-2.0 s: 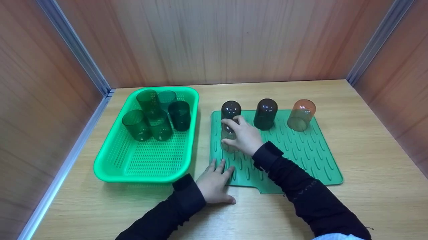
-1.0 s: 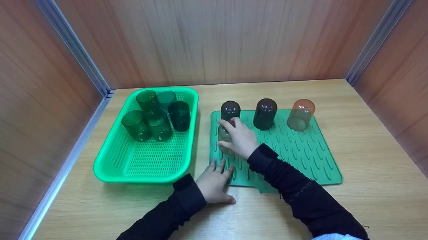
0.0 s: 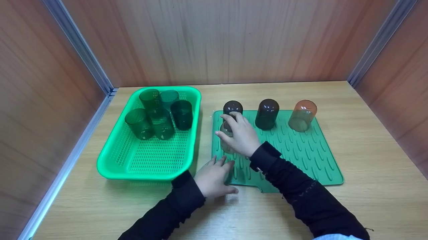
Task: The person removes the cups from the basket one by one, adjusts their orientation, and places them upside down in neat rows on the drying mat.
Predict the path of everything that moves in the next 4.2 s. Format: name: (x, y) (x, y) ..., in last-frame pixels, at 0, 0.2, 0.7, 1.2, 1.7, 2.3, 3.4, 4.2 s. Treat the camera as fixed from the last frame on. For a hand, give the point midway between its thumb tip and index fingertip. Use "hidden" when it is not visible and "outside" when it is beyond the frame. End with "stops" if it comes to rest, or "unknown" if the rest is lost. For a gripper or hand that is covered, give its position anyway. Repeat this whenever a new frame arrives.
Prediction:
amber plastic cup: (162, 124) (162, 124) hidden hidden hidden (163, 126) (187, 115) (214, 125)
left hand: (233, 176) (230, 162) (185, 118) (177, 112) (168, 116) (164, 125) (185, 116) (207, 125)
right hand: (216, 124) (215, 121) (196, 127) (186, 138) (183, 141) (182, 142) (186, 136) (223, 114)

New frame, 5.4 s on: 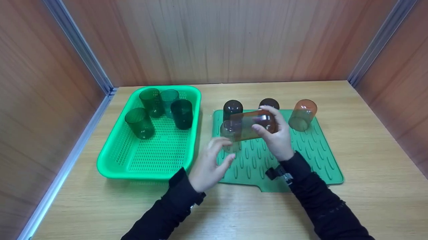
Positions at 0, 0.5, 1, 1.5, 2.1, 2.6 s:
amber plastic cup: hidden (270, 121) (270, 129) (267, 134) stops

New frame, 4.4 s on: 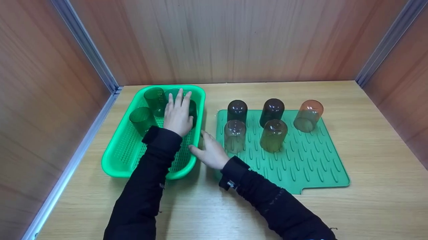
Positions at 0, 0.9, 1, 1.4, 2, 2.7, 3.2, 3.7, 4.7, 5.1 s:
dark smoky plastic cup: (188, 114) (186, 115) (185, 116) (183, 121) (180, 117) (199, 120) (221, 129) (238, 132) (306, 123) (317, 125)
left hand: (187, 104) (187, 117) (187, 118) (184, 118) (182, 113) (194, 122) (209, 129) (222, 134) (241, 176) (242, 187)
right hand: (192, 137) (189, 141) (189, 141) (188, 140) (187, 141) (211, 123) (226, 120) (239, 126) (306, 117) (315, 116)

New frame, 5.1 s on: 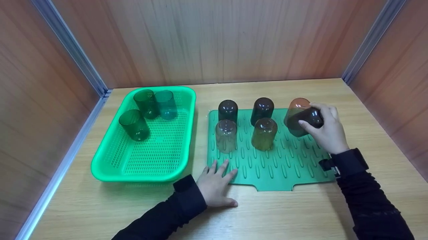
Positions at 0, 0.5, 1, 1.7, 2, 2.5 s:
dark smoky plastic cup: (305, 122) (302, 132) stops
right hand: (303, 113) (294, 124) (292, 124) (290, 114) (271, 118) (230, 131)

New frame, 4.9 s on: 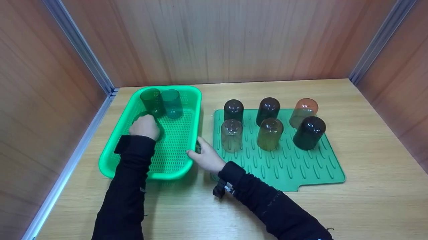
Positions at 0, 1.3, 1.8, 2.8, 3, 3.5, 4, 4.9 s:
amber plastic cup: (147, 127) (225, 125) (238, 134) (243, 147) (237, 155) (232, 159) stops
left hand: (150, 125) (211, 128) (226, 138) (224, 176) (222, 180) unknown
right hand: (185, 143) (233, 113) (242, 125) (236, 140) (228, 149) (219, 154) (217, 154) (207, 127)

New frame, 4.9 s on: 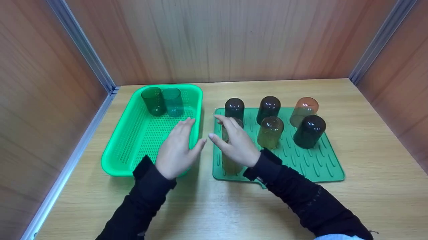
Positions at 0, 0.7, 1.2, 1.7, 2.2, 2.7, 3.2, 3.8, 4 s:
teal blue plastic cup: (173, 103) (173, 103) (173, 103) (173, 103) (173, 103) (182, 110) (183, 103) (209, 112) (220, 117)
left hand: (197, 130) (167, 101) (177, 101) (177, 102) (173, 107) (176, 108) (175, 102) (195, 112) (204, 116)
right hand: (209, 125) (190, 127) (187, 139) (189, 140) (188, 139) (188, 140) (187, 138) (217, 107) (227, 110)

